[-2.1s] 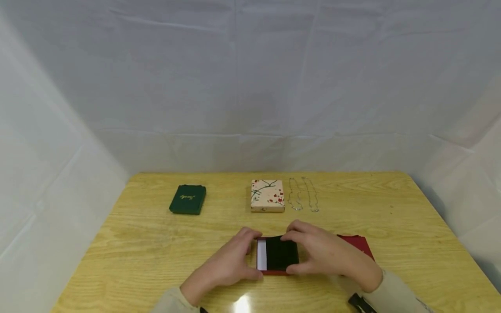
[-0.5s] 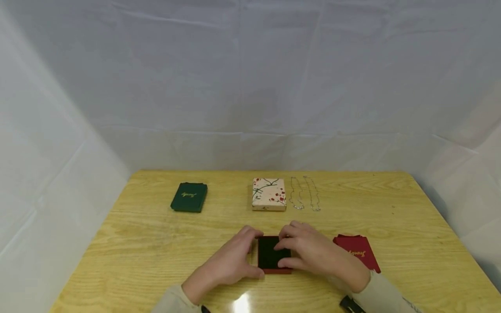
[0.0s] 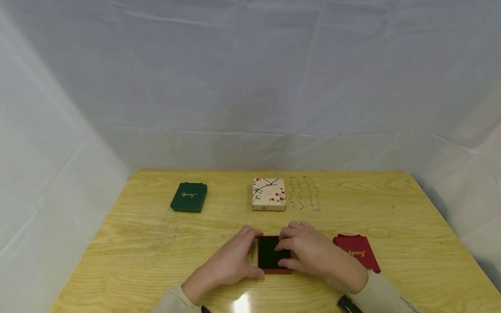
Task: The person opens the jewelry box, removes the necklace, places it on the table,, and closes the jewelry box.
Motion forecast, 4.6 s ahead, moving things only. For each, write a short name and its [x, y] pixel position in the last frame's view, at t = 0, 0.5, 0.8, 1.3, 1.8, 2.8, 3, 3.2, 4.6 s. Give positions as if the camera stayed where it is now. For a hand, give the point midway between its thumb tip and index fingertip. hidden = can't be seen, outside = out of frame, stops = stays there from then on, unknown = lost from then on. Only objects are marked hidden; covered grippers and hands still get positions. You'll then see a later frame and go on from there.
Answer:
red jewelry box base: [274, 259] [274, 259] [275, 257] [275, 257] [275, 257] [275, 257] [275, 257] [274, 258] [270, 271]
red jewelry box lid with gold lettering: [358, 253] [358, 253] [358, 253] [358, 253] [354, 255] [332, 244] [315, 242] [302, 244] [272, 251]
right hand: [270, 254] [271, 252] [282, 243] [317, 243] [338, 253] [318, 242] [303, 240] [290, 242] [265, 248]

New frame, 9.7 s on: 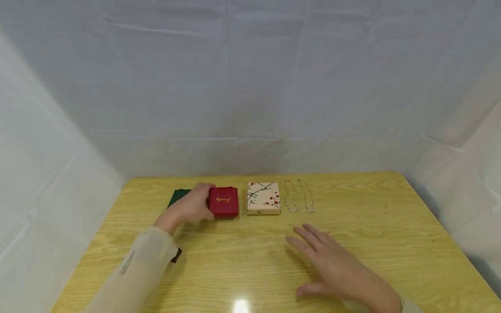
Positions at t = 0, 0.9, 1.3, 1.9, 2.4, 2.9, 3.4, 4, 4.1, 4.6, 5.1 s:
green jewelry box: [179, 197] [179, 197] [179, 197] [179, 197] [179, 197] [179, 197] [185, 203] [185, 201] [185, 200] [184, 196] [190, 197]
left hand: [210, 199] [214, 196] [215, 197] [211, 193] [196, 195] [183, 202] [181, 202] [180, 201] [179, 200] [177, 196] [182, 196]

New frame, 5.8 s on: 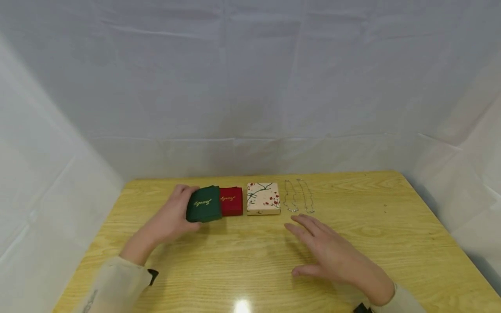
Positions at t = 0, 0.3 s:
green jewelry box: [204, 204] [213, 210]
left hand: [195, 203] [205, 207]

